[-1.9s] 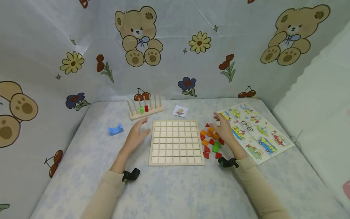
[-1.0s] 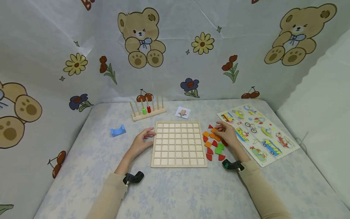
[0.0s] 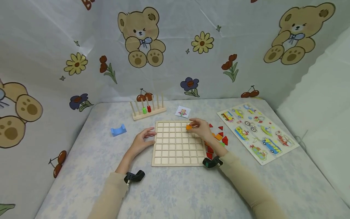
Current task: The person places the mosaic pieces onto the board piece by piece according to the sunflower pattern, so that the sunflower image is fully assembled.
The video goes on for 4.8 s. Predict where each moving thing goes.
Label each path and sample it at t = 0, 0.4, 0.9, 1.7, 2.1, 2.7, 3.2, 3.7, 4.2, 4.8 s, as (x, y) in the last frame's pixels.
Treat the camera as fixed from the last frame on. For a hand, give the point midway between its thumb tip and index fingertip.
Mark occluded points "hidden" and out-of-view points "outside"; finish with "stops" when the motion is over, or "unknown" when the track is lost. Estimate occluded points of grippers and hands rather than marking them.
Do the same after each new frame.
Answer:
orange square tile: (189, 127) (179, 129) stops
red triangle tile: (211, 126) (211, 126) (211, 126) (211, 126) (210, 126) (189, 127) (183, 129) stops
right hand: (191, 125) (182, 127) (181, 126) (214, 122) (213, 123) (191, 124) (185, 127) (187, 125) (214, 121) (224, 125)

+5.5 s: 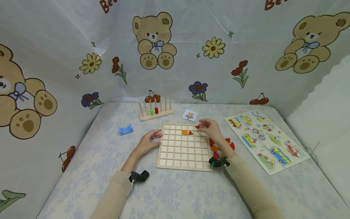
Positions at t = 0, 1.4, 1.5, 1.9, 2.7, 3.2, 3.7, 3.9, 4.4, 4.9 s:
red triangle tile: (197, 127) (179, 132) stops
orange square tile: (225, 142) (225, 142) (225, 142) (225, 142) (226, 142) (224, 141) (190, 135) (181, 137) (178, 137) (178, 137)
right hand: (201, 125) (183, 128) (188, 126) (214, 129) (227, 140) (226, 138) (192, 133) (183, 135) (180, 135) (185, 133)

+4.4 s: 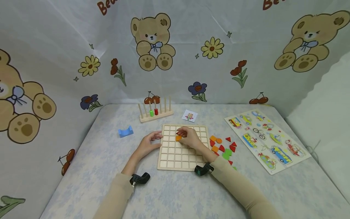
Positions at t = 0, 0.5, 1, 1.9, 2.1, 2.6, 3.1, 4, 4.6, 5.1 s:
orange round tile: (219, 141) (219, 141) (217, 139) (215, 137) (204, 135) (186, 138) stops
orange square tile: (213, 138) (213, 138) (213, 138) (213, 138) (213, 138) (213, 138) (213, 138) (213, 138) (214, 137) (204, 136)
right hand: (180, 136) (185, 134) (217, 134) (217, 135) (206, 134) (186, 136) (186, 137) (218, 136) (219, 135) (207, 135)

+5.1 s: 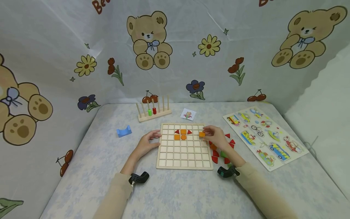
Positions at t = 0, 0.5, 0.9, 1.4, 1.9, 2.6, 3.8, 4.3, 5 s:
orange square tile: (202, 134) (190, 138) stops
orange square tile: (213, 147) (213, 147) (213, 147) (213, 147) (213, 147) (212, 144) (184, 143) stops
right hand: (206, 133) (193, 136) (192, 136) (213, 141) (216, 145) (214, 142) (189, 140) (222, 132) (224, 133)

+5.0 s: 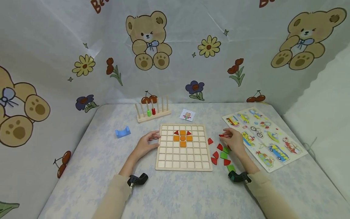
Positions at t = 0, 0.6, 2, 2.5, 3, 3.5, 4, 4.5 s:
red triangle tile: (221, 135) (190, 142) stops
red triangle tile: (232, 143) (232, 143) (232, 143) (231, 142) (229, 141) (223, 137) (180, 142) (176, 143)
right hand: (223, 134) (190, 142) (235, 141) (235, 140) (232, 140) (224, 136) (181, 142) (177, 143)

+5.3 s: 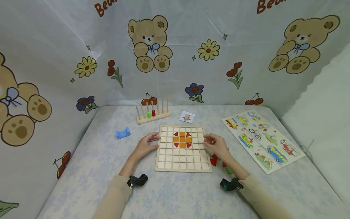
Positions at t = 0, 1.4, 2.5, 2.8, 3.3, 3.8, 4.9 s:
green square tile: hidden (211, 149) (182, 152) stops
green square tile: (223, 157) (223, 157) (223, 157) (222, 157) (222, 157) (222, 157) (183, 158)
right hand: (206, 141) (213, 148) (191, 149) (216, 151) (224, 155) (224, 155) (185, 158)

